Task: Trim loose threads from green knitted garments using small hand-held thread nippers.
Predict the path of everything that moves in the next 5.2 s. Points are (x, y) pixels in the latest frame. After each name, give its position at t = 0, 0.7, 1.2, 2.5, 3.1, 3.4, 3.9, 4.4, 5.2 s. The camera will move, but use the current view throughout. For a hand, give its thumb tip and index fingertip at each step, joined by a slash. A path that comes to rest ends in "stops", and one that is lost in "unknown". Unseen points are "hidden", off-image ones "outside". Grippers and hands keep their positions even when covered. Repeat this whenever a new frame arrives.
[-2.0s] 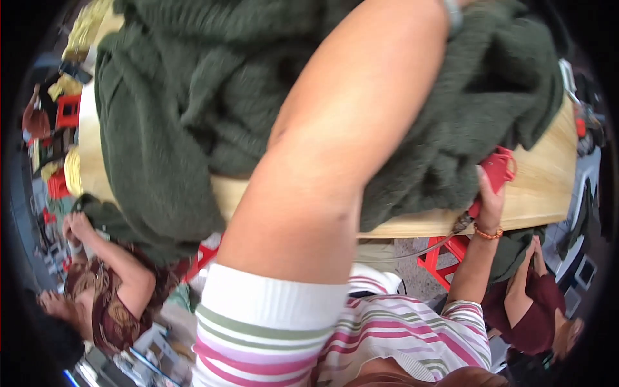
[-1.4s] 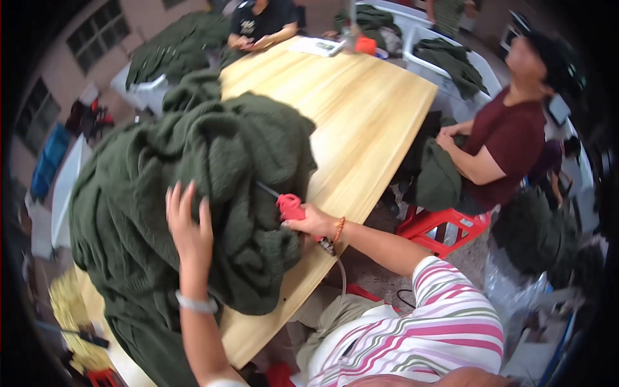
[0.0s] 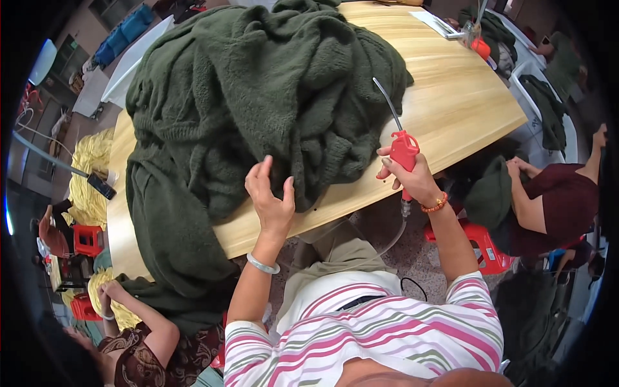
red air blow gun: (403, 151) (404, 156) (398, 157) (408, 152) (435, 144) (462, 149) (393, 149) (463, 152) (421, 161)
dark green knitted sweater: (285, 106) (290, 115) (301, 106) (263, 110) (337, 109) (345, 114) (342, 121) (354, 135) (345, 142)
left hand: (290, 181)/(273, 160) (213, 152)/(212, 140) (275, 125)/(264, 87) (166, 83)/(180, 78) (288, 154)/(283, 135) (335, 201)/(333, 169) (367, 215)/(370, 194) (369, 206)/(366, 181) (324, 230)/(320, 219)
right hand: (387, 160)/(382, 153) (387, 166)/(383, 155) (382, 168)/(380, 152) (395, 159)/(390, 151) (419, 148)/(415, 141) (445, 149)/(442, 142) (385, 165)/(378, 143) (449, 152)/(450, 148) (408, 167)/(407, 146)

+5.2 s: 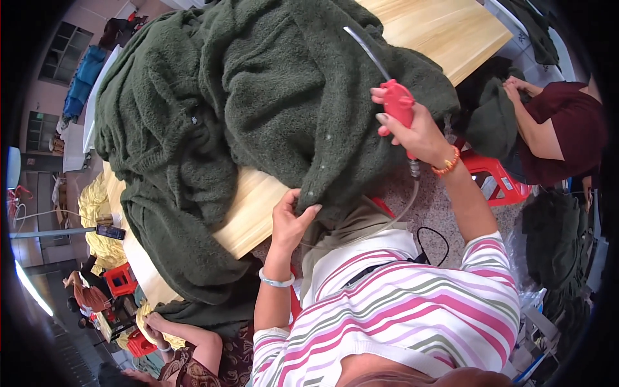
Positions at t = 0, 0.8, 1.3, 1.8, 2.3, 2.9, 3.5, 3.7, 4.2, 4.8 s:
red air blow gun: (398, 104) (431, 144) (417, 154) (408, 141) (475, 104) (559, 90) (482, 103) (432, 156) (407, 151) (437, 154)
dark green knitted sweater: (309, 106) (315, 82) (319, 60) (325, 59) (332, 63) (329, 65) (338, 73) (329, 82) (326, 77) (321, 88)
left hand: (317, 204)/(310, 193) (353, 126)/(352, 123) (354, 82)/(355, 85) (354, 91)/(351, 85) (343, 92)/(339, 93) (342, 94)/(339, 96) (348, 98)/(344, 95) (347, 95)/(346, 94) (344, 95)/(343, 100) (344, 128)/(345, 128)
right hand: (384, 114)/(378, 91) (416, 153)/(413, 130) (407, 170)/(415, 156) (399, 157)/(406, 146) (458, 104)/(460, 88) (550, 74)/(547, 58) (471, 114)/(466, 89) (430, 166)/(427, 140) (405, 171)/(404, 151) (428, 165)/(425, 140)

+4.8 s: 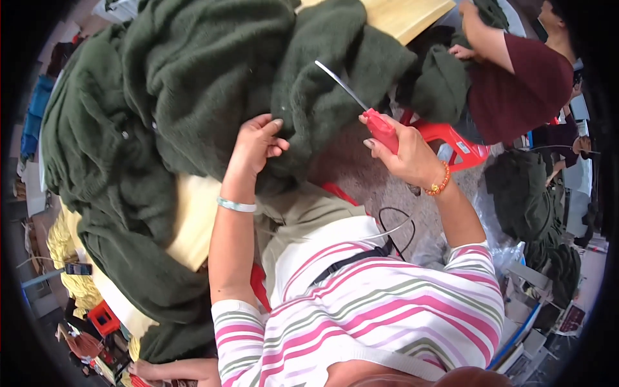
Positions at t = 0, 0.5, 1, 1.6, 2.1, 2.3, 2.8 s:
red air blow gun: (381, 130) (361, 160) (349, 157) (360, 149) (357, 175) (350, 177) (363, 155)
left hand: (280, 119)/(281, 119) (276, 111)/(277, 110) (267, 112)/(264, 111) (258, 123)/(268, 126) (266, 126)/(270, 127) (265, 124)/(269, 125) (258, 131)/(268, 128)
right hand: (373, 142)/(366, 118) (359, 174)/(357, 148) (353, 175)/(352, 155) (355, 163)/(353, 141) (359, 189)/(356, 167) (354, 189)/(352, 168) (361, 169)/(359, 147)

